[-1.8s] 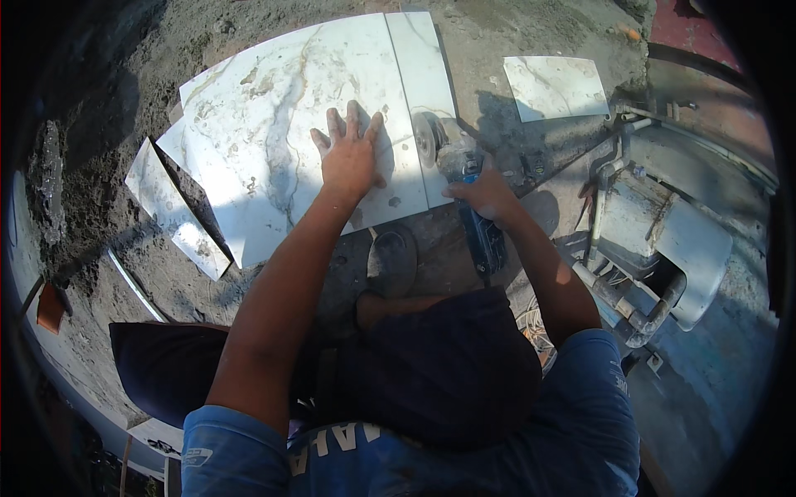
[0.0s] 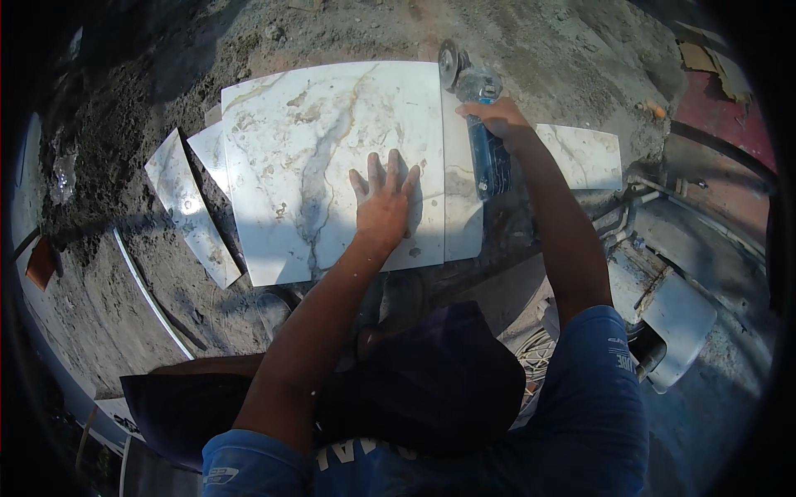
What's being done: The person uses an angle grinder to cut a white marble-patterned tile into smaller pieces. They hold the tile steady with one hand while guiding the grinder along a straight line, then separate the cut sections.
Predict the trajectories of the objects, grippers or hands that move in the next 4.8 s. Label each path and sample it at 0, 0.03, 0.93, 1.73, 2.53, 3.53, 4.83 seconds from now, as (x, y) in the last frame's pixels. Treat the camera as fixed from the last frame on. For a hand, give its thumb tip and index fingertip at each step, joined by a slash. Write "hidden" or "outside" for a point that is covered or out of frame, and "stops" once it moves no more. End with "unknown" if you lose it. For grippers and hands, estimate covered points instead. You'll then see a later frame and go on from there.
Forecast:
blue angle grinder: (480, 114) (479, 114) (475, 217) (483, 261) (475, 175) (470, 108) (474, 146)
right hand: (467, 113)/(460, 112) (472, 113)/(458, 111) (455, 213)/(469, 194) (474, 259)/(496, 231) (462, 174)/(491, 150) (449, 98)/(465, 101) (455, 142)/(472, 132)

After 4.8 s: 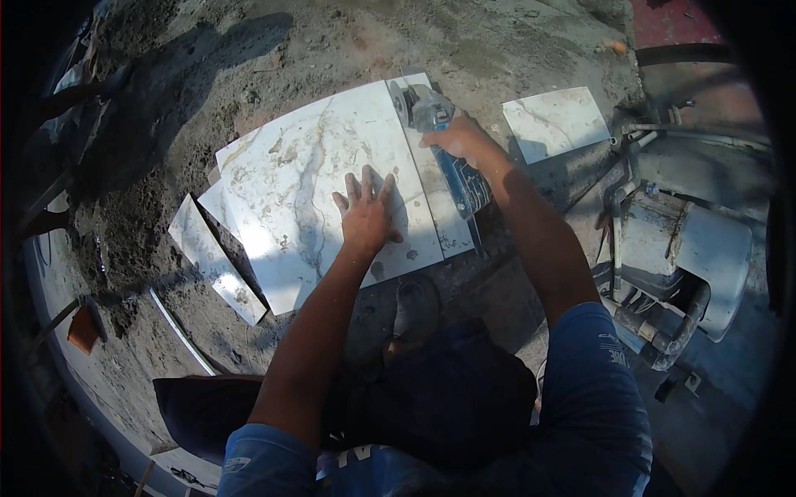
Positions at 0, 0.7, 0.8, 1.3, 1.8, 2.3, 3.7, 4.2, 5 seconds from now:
blue angle grinder: (445, 143) (461, 184) (461, 188) (470, 213) (473, 230) (481, 249) (494, 295) (494, 263) (526, 278)
right hand: (423, 144)/(443, 132) (438, 183)/(456, 160) (439, 188)/(456, 169) (447, 212)/(455, 197) (453, 231)/(477, 198) (460, 252)/(485, 220) (476, 310)/(501, 271) (486, 266)/(485, 257) (522, 287)/(515, 270)

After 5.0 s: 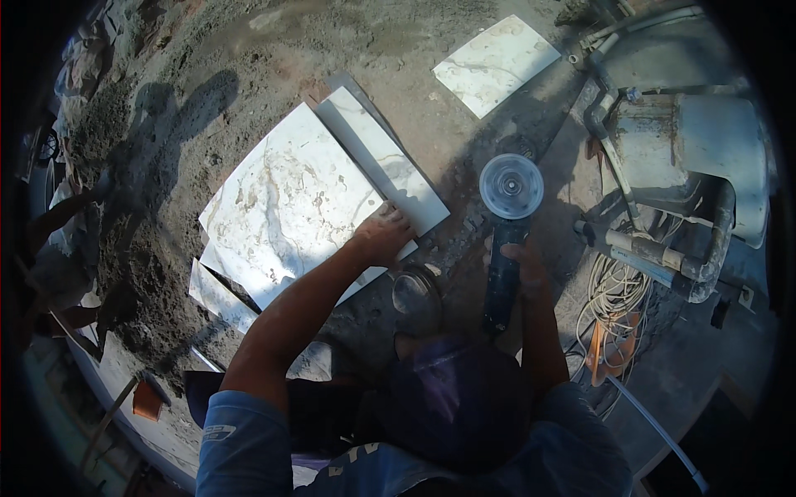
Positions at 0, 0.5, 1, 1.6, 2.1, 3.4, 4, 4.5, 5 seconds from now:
blue angle grinder: (507, 239) (528, 234) (544, 236) (585, 243) (556, 241) (540, 237) (532, 238) (526, 238) (518, 249)
large white marble-patterned tile: (298, 209) (283, 217) (281, 224) stops
long white marble-patterned tile strip: (383, 157) (383, 157) (393, 158) (433, 71) (373, 162) (392, 184) (376, 187) (381, 173) (378, 174)
left hand: (400, 266)/(410, 235) (391, 276)/(400, 252) (444, 196)/(449, 188) (451, 58)/(438, 42) (330, 109)/(326, 103) (397, 141)/(347, 119) (375, 140)/(331, 123) (372, 125)/(334, 123) (406, 231)/(373, 185)
right hand: (503, 250)/(495, 234) (529, 244)/(516, 233) (544, 244)/(531, 236) (588, 251)/(570, 233) (560, 252)/(540, 242) (538, 251)/(527, 232) (531, 252)/(522, 235) (522, 252)/(514, 240) (508, 259)/(520, 226)

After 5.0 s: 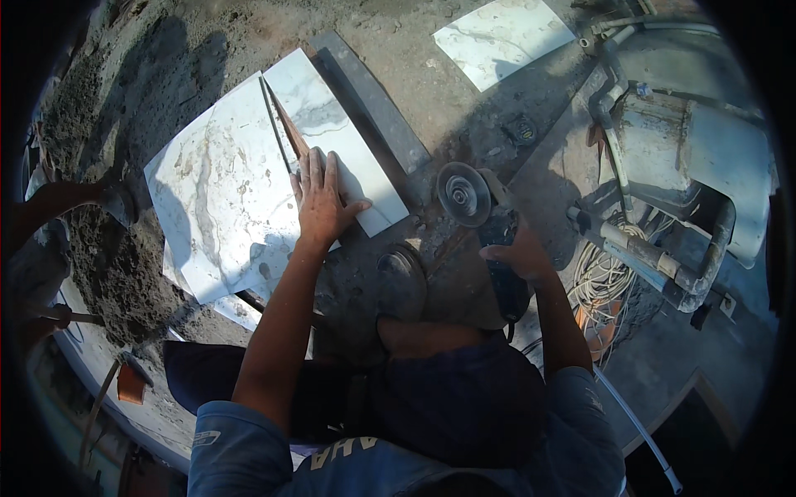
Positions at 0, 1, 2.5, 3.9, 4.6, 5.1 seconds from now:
blue angle grinder: (495, 239) (481, 251) (475, 240) (460, 218) (456, 203) (448, 191)
left hand: (365, 207)/(329, 152) (367, 204)/(335, 136) (369, 204)/(336, 138) unknown
right hand: (482, 250)/(499, 211) (465, 267)/(488, 214) (458, 257)/(481, 204) (441, 230)/(463, 181) (432, 217)/(455, 170) (424, 205)/(450, 158)

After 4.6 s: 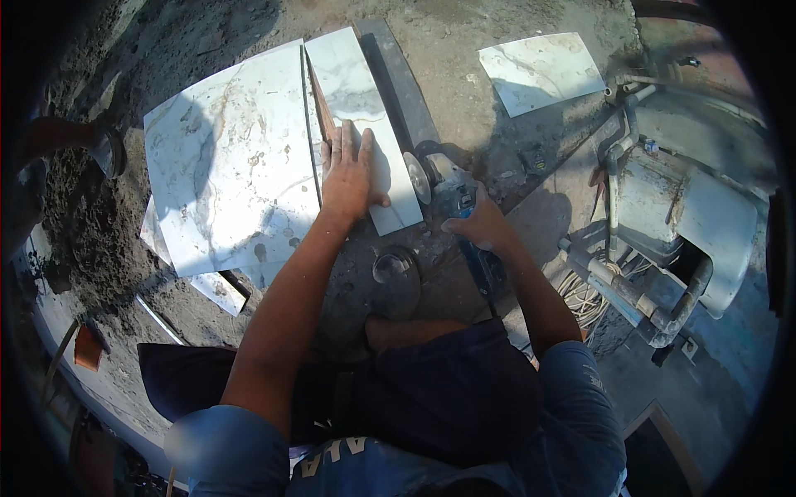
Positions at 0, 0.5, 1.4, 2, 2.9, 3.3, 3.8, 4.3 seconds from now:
blue angle grinder: (468, 216) (464, 203) (458, 183) (454, 169) (447, 144) (443, 132) (440, 121) (434, 105)
right hand: (444, 226)/(470, 184) (440, 213)/(469, 172) (434, 189)/(460, 153) (430, 174)/(447, 138) (422, 147)/(451, 114) (412, 138)/(451, 101) (410, 125)/(446, 92) (405, 110)/(432, 82)

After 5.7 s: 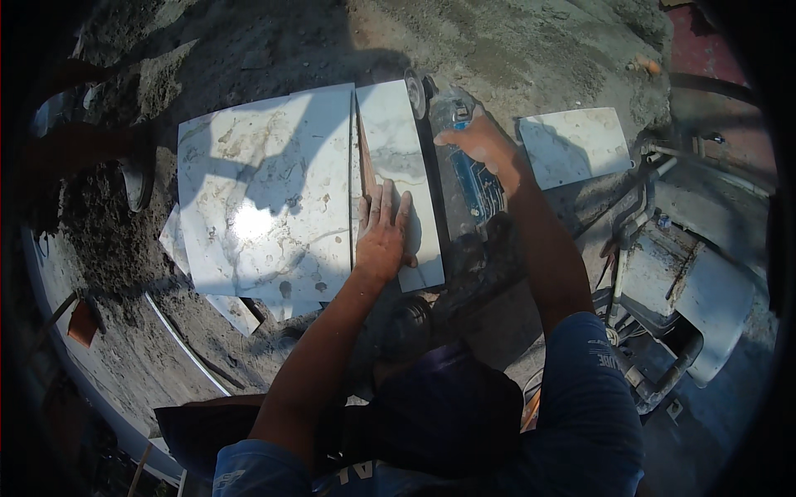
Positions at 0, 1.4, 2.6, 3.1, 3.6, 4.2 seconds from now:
blue angle grinder: (463, 139) (475, 256) (495, 329) (478, 332) stops
right hand: (437, 140)/(459, 123) (458, 262)/(494, 222) (479, 335)/(501, 300) (465, 332)/(492, 297) (459, 333)/(490, 297) (459, 336)/(493, 299)

